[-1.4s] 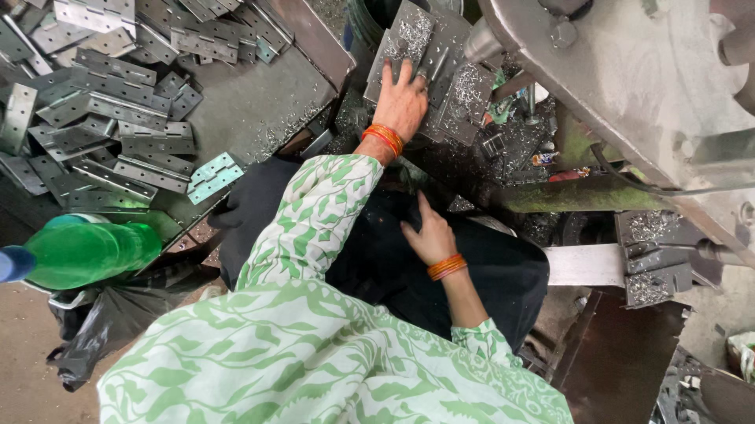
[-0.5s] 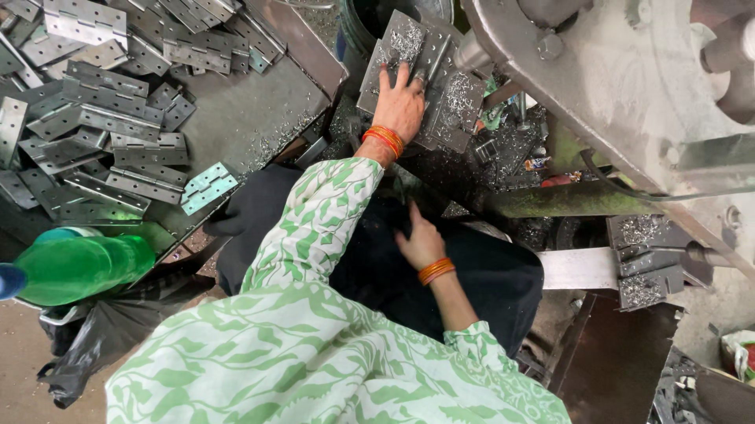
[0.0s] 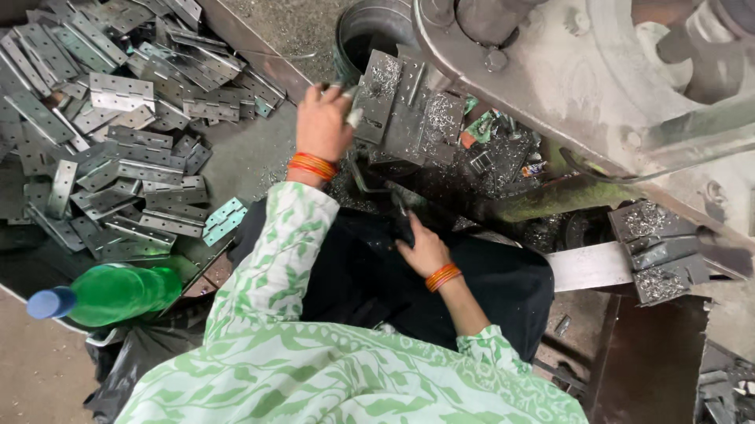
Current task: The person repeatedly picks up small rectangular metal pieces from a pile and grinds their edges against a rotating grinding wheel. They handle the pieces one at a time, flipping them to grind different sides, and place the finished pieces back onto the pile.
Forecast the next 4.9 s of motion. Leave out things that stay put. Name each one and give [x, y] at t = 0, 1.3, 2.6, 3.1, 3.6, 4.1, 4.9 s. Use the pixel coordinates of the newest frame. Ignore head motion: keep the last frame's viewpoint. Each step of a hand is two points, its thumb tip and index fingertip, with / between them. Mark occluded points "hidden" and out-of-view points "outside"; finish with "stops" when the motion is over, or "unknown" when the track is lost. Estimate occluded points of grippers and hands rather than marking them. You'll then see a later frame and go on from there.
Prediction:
steel hinge with holes: [224, 220] [242, 208] [398, 130] [408, 125] [413, 111] [418, 100] [417, 99]
left hand: [356, 114]/[350, 95] [243, 227]/[246, 199] [376, 126]/[372, 97] [395, 160]/[392, 149] [392, 156]/[393, 140] [400, 134]/[400, 125] [398, 137]/[399, 128]
right hand: [398, 243]/[411, 209] [401, 236]/[411, 205] [396, 239]/[406, 204] [394, 232]/[413, 198] [387, 259]/[406, 222] [392, 245]/[407, 210] [384, 252]/[402, 218]

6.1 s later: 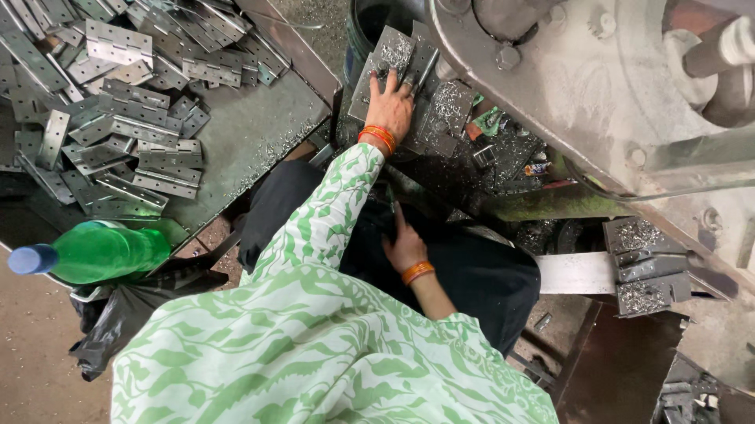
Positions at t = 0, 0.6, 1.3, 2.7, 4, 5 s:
steel hinge with holes: [425, 72] [420, 78] [410, 127] [411, 95] [424, 83] [424, 64]
bent metal lever with cloth-wrapped handle: [392, 198] [399, 189] [400, 186] [401, 186] [401, 189] [391, 200]
left hand: [410, 103]/[409, 92] [402, 114]/[405, 100] [388, 156]/[393, 142] [400, 131]/[397, 122] [408, 109]/[407, 103] [410, 104]/[408, 97]
right hand: [381, 240]/[398, 205] [394, 220]/[408, 187] [393, 214]/[410, 182] [393, 221]/[412, 187] [398, 226]/[411, 191] [385, 238]/[400, 203]

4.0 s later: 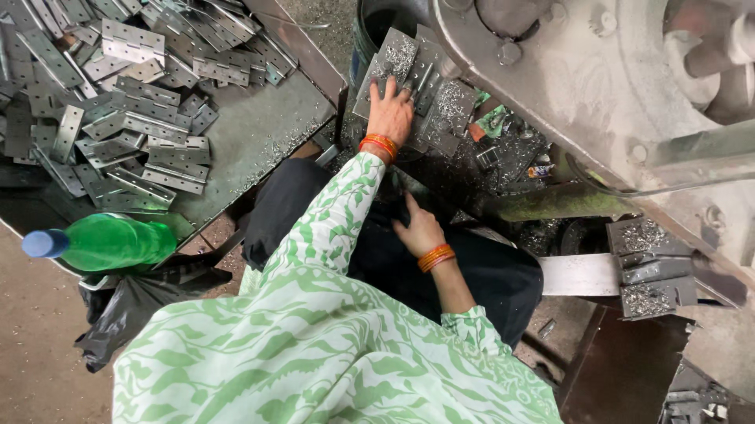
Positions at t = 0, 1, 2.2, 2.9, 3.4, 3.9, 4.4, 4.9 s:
steel hinge with holes: [422, 84] [423, 65] stops
steel hinge with holes: hidden hidden hidden hidden [241, 142] [251, 151] [395, 121] [413, 112]
bent metal lever with cloth-wrapped handle: [399, 188] [389, 200] [387, 194] [385, 193] [385, 190] [391, 189] [402, 187] [404, 191]
left hand: [407, 109]/[405, 103] [408, 104]/[406, 97] [156, 177]/[119, 182] [181, 161]/[133, 156] [249, 157]/[237, 137] [240, 150]/[223, 133] [383, 119]/[373, 96] [395, 140]/[394, 129]
right hand: [396, 225]/[409, 191] [383, 237]/[398, 202] [396, 226]/[405, 194] [396, 226]/[403, 194] [394, 224]/[401, 192] [394, 224]/[402, 190] [398, 223]/[408, 189] [398, 223]/[414, 186]

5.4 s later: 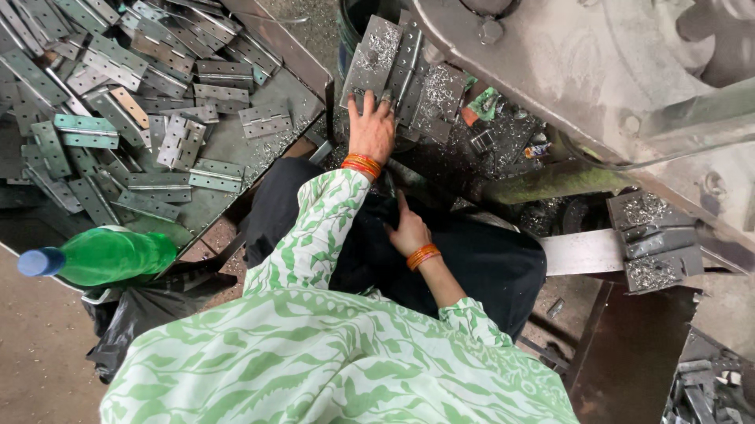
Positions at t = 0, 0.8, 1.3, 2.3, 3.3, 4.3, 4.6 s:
steel hinge with holes: [403, 92] [408, 86] [405, 72] [414, 54] [399, 106] [419, 111] [404, 101]
bent metal lever with cloth-wrapped handle: [393, 191] [398, 187] [387, 190] [390, 186] [395, 181] stops
left hand: [393, 124]/[391, 114] [392, 119]/[393, 110] [391, 107]/[394, 95] [399, 89]/[401, 76] [381, 147]/[383, 134] [383, 107]/[380, 78] [394, 143]/[393, 122]
right hand: [388, 231]/[405, 192] [390, 220]/[407, 183] [380, 226]/[397, 192] [386, 219]/[400, 183] [388, 214]/[403, 177] [433, 132]/[439, 117] [405, 152]/[403, 123]

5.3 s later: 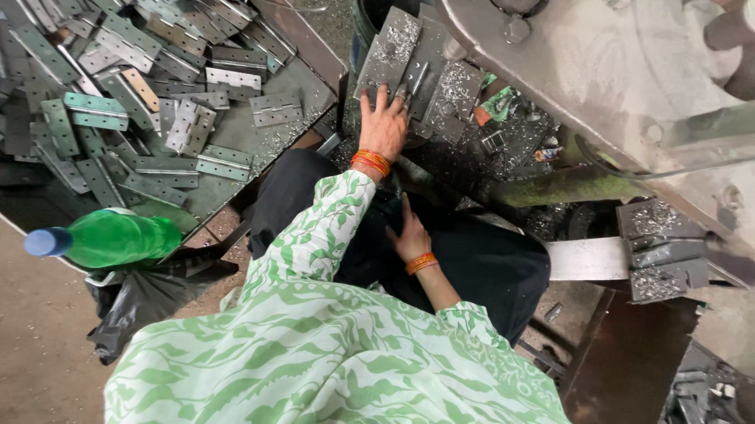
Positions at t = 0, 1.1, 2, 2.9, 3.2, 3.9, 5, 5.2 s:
steel hinge with holes: [418, 81] [425, 68] [431, 53] stops
steel hinge with holes: [224, 163] [224, 163] [224, 163] [240, 167] [246, 130] [421, 106] [422, 89] [424, 87]
left hand: [404, 123]/[406, 109] [407, 99]/[409, 90] [398, 91]/[399, 75] [233, 179]/[244, 155] [240, 147]/[248, 123] [402, 129]/[401, 108] [407, 127]/[405, 116] [407, 125]/[406, 113]
right hand: [387, 232]/[406, 195] [388, 230]/[407, 197] [396, 222]/[413, 183] [401, 217]/[410, 186] [403, 216]/[413, 184] [402, 216]/[414, 181] [401, 219]/[417, 183] [389, 233]/[408, 198]

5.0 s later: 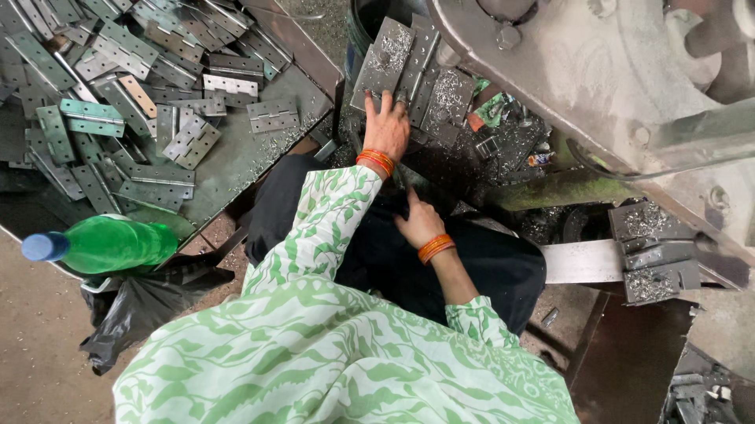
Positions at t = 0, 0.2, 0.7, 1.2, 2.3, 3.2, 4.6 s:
steel hinge with holes: [416, 90] [418, 87] [423, 80] [425, 69] [426, 63] [420, 72] [419, 162]
left hand: [402, 127]/[400, 116] [402, 125]/[401, 114] [406, 112]/[406, 104] [405, 100]/[409, 90] [409, 94]/[412, 81] [404, 102]/[403, 94] [405, 151]/[405, 138]
right hand: [396, 218]/[412, 183] [384, 233]/[403, 198] [395, 226]/[409, 189] [396, 216]/[410, 183] [391, 221]/[408, 187] [392, 219]/[408, 188] [419, 184]/[442, 153]

